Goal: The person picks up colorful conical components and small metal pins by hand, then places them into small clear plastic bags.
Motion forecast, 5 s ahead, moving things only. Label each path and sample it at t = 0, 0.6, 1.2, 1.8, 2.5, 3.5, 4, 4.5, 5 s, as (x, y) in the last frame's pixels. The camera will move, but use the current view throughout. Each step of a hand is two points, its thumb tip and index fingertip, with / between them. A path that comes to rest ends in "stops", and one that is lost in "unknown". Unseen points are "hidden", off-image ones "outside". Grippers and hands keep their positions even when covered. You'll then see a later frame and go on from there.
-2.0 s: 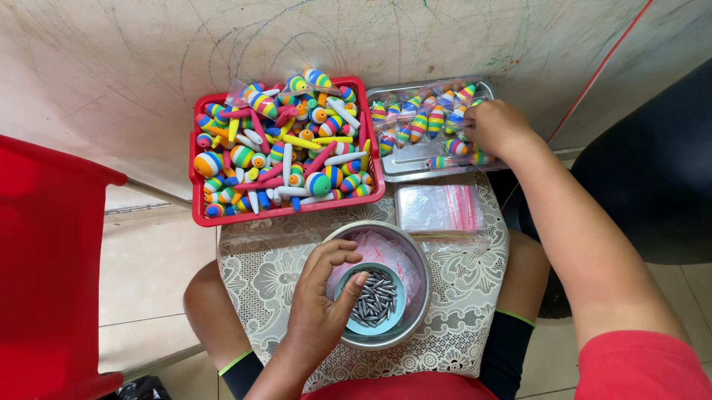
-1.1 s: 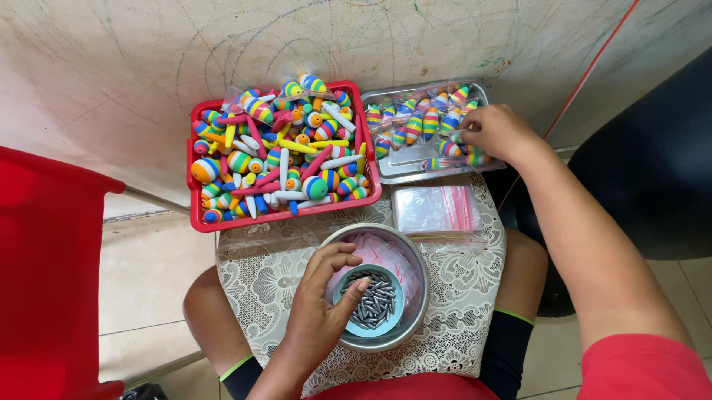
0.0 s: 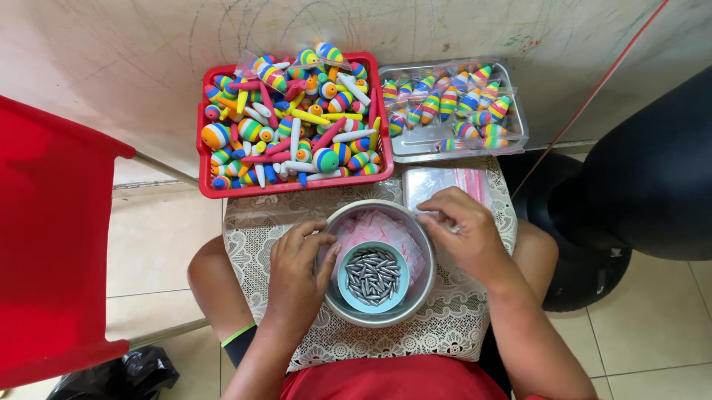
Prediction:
small clear zip bag: hidden hidden hidden hidden (377, 227) (392, 238) (388, 245) (385, 246) (383, 253)
left hand: (336, 250)/(334, 241) (382, 250)/(372, 238) (381, 253)/(373, 244) (384, 253)/(376, 243) (376, 240)/(371, 213) (391, 250)/(388, 245) (383, 253)/(385, 222) (372, 239)/(365, 216) (402, 271)/(386, 226)
right hand: (421, 219)/(418, 208) (389, 233)/(388, 234) (394, 231)/(392, 238) (395, 232)/(394, 239) (390, 227)/(384, 215) (393, 237)/(395, 216) (397, 248)/(390, 235) (397, 243)/(397, 241) (392, 238)/(397, 254)

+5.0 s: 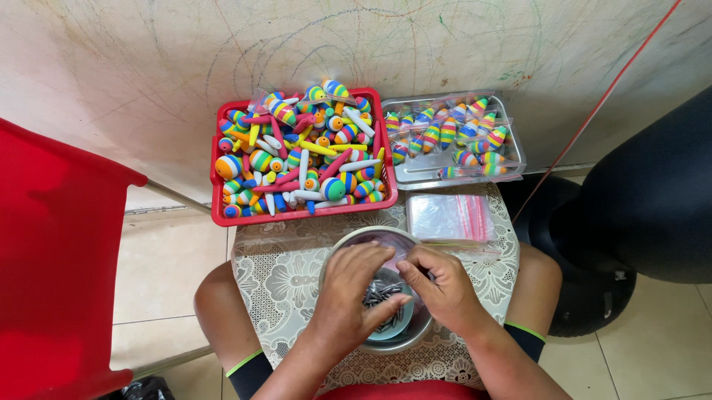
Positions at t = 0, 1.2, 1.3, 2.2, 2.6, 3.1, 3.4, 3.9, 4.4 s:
left hand: (408, 298)/(392, 253) (408, 295)/(394, 255) (411, 297)/(396, 257) (403, 294)/(398, 259) (399, 295)/(388, 253) (396, 292)/(388, 262) stops
right hand: (398, 265)/(403, 281) (417, 290)/(417, 269) (409, 291)/(415, 267) (394, 290)/(397, 290) (394, 292)/(389, 290) (392, 294)/(386, 285) (391, 294)/(385, 283) (389, 294)/(382, 278) (394, 290)/(384, 281)

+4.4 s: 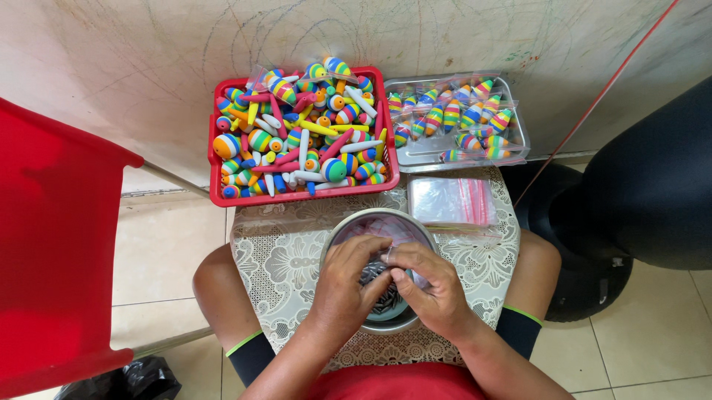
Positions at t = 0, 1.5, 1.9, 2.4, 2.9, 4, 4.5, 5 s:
small clear zip bag: (379, 264) (374, 269) (375, 268) (374, 267) (374, 267) (380, 258) (382, 261) (382, 249)
rainbow-striped float with orange tip: hidden hidden hidden hidden hidden (397, 250) (393, 257) (377, 255)
left hand: (393, 272)/(390, 243) (394, 272)/(384, 245) (394, 274)/(385, 246) (393, 275)/(384, 247) (393, 274)/(384, 247) (397, 267)/(388, 234) (402, 271)/(392, 238) (399, 269)/(381, 221)
right hand: (394, 272)/(384, 262) (407, 190)/(399, 189) (380, 153)/(377, 143) (360, 120)/(355, 105) (358, 126)/(359, 107) (409, 261)/(401, 237) (407, 264)/(401, 252) (402, 261)/(394, 262)

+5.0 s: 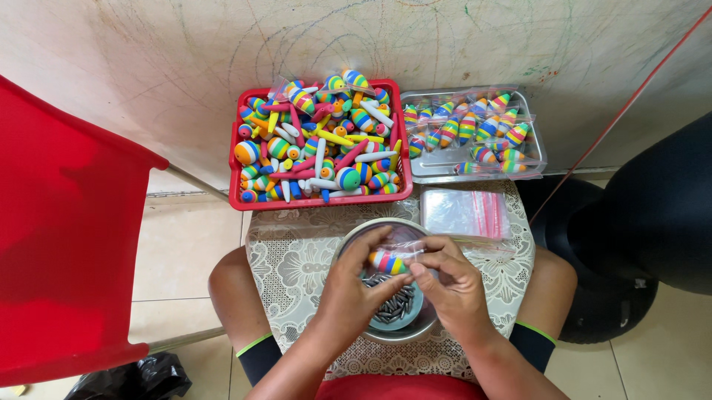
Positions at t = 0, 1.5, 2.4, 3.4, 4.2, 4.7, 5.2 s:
small clear zip bag: (394, 257) (398, 265) (403, 267) stops
rainbow-striped float with orange tip: (388, 262) (391, 271) (399, 276) (400, 280) (403, 285) (400, 286) (397, 286)
left hand: (410, 277)/(393, 229) (384, 259)/(384, 263) (400, 262)/(402, 267) (407, 270)/(406, 260) (411, 267)/(406, 269) (407, 272)/(402, 272) (403, 270)/(402, 269)

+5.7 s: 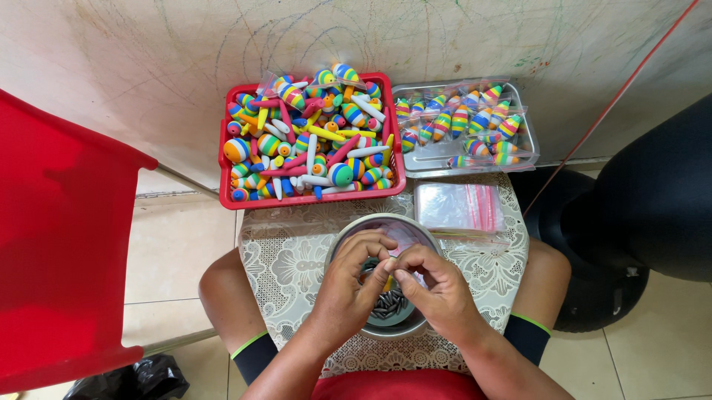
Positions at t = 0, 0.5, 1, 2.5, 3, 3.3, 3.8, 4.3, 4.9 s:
small clear zip bag: (392, 268) (385, 267) (383, 265) (432, 219) (482, 115) (469, 123) (465, 129) (472, 132) (472, 132)
rainbow-striped float with orange tip: (387, 283) (381, 276) (377, 272) (423, 219) (477, 118) (465, 128) (463, 135) (471, 133) (471, 133)
left hand: (392, 263)/(392, 264) (381, 254)/(380, 255) (373, 248)/(373, 251) (382, 262)/(374, 248) (375, 260)/(370, 253) (373, 260)/(368, 252) (374, 259)/(369, 251) (350, 254)/(345, 248) (362, 257)/(364, 252)
right hand: (397, 273)/(393, 274) (394, 276)/(396, 281) (393, 278)/(396, 281) (437, 223)/(428, 212) (495, 113)/(482, 110) (476, 122)/(469, 120) (472, 129)/(470, 127) (471, 137)/(474, 124) (414, 243)/(402, 230)

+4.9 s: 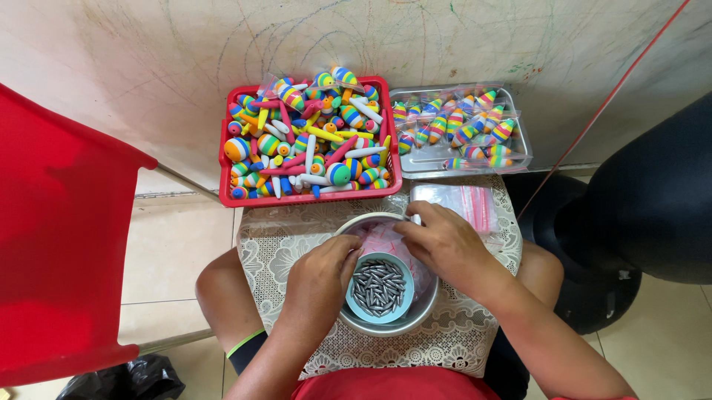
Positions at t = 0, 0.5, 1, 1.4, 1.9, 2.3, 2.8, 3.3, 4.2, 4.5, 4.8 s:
small clear zip bag: hidden hidden (384, 243) (387, 255) (386, 263) (376, 246) (379, 268) (385, 268) (383, 271) stops
left hand: (358, 253)/(360, 248) (366, 258)/(366, 254) (372, 257)/(363, 236) (390, 251)/(385, 250) (370, 242)/(369, 242) (355, 241)/(355, 242) (399, 289)/(383, 230) (393, 286)/(389, 258) stops
right hand: (409, 240)/(397, 228) (394, 222)/(402, 222) (403, 228)/(403, 227) (397, 238)/(395, 214) (425, 226)/(411, 207) (394, 246)/(391, 239) (394, 252)/(406, 276) (409, 253)/(401, 258) (394, 275)/(402, 257) (395, 282)/(400, 277) (388, 282)/(386, 274)

